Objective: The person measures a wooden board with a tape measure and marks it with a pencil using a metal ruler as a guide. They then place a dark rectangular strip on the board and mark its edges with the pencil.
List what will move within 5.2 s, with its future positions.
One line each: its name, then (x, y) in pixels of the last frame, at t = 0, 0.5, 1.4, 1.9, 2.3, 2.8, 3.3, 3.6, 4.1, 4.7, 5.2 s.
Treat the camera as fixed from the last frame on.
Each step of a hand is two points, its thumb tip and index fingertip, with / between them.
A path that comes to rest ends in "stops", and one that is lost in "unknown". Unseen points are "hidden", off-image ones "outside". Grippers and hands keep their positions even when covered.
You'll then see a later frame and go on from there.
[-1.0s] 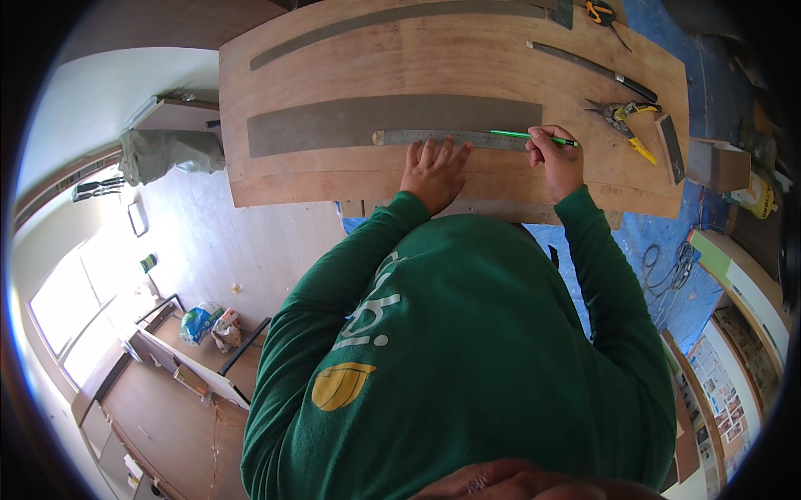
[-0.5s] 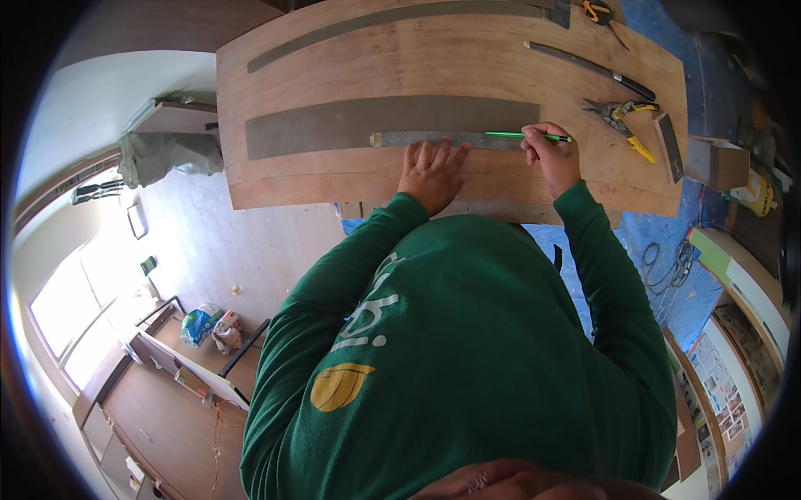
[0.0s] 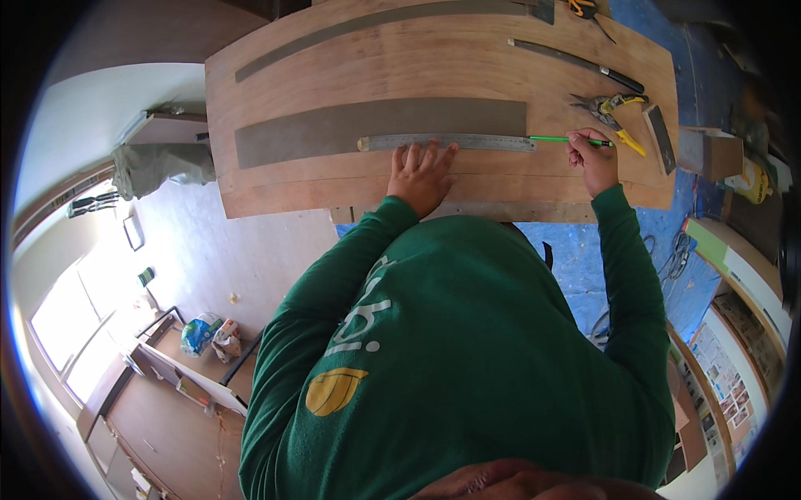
green pencil: (569, 140) (571, 142) (484, 130) (412, 127) (453, 124) (569, 138) (570, 137) (570, 139) (454, 125) (411, 122) (602, 135)
right hand: (573, 135)/(568, 138) (576, 138)/(570, 139) (484, 125)/(478, 127) (409, 127)/(404, 126) (451, 124)/(446, 123) (574, 134)/(568, 134) (573, 137)/(569, 134) (574, 138)/(570, 135) (453, 127)/(450, 124) (410, 125)/(408, 122) (603, 134)/(598, 135)

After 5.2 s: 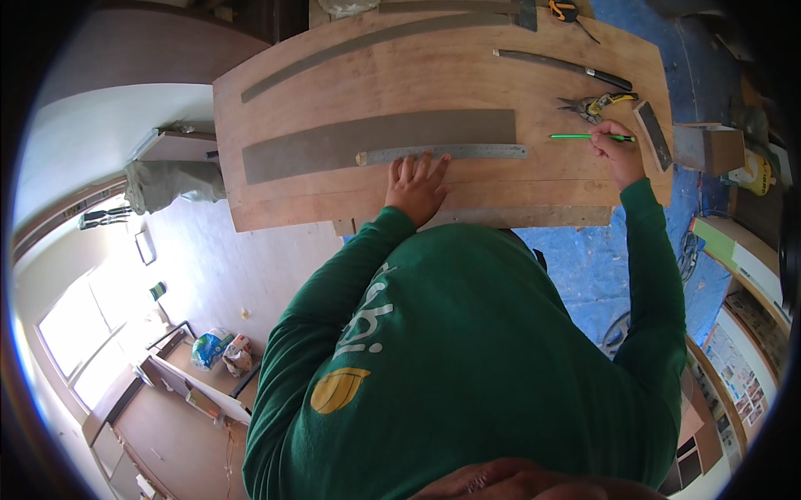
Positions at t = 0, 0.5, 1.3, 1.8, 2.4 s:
green pencil: (592, 136) (525, 160) (547, 133) hidden hidden
metal ruler: (442, 151) (442, 151) (438, 127) (427, 101) (416, 74)
left hand: (446, 186)/(445, 157) (364, 160)/(352, 158) (331, 126)/(320, 123) (483, 362)/(516, 300) (465, 367)/(498, 285)
right hand: (592, 135)/(589, 137) (524, 160)/(525, 145) (535, 145)/(534, 143) (513, 90)/(514, 90) (524, 92)/(527, 87)

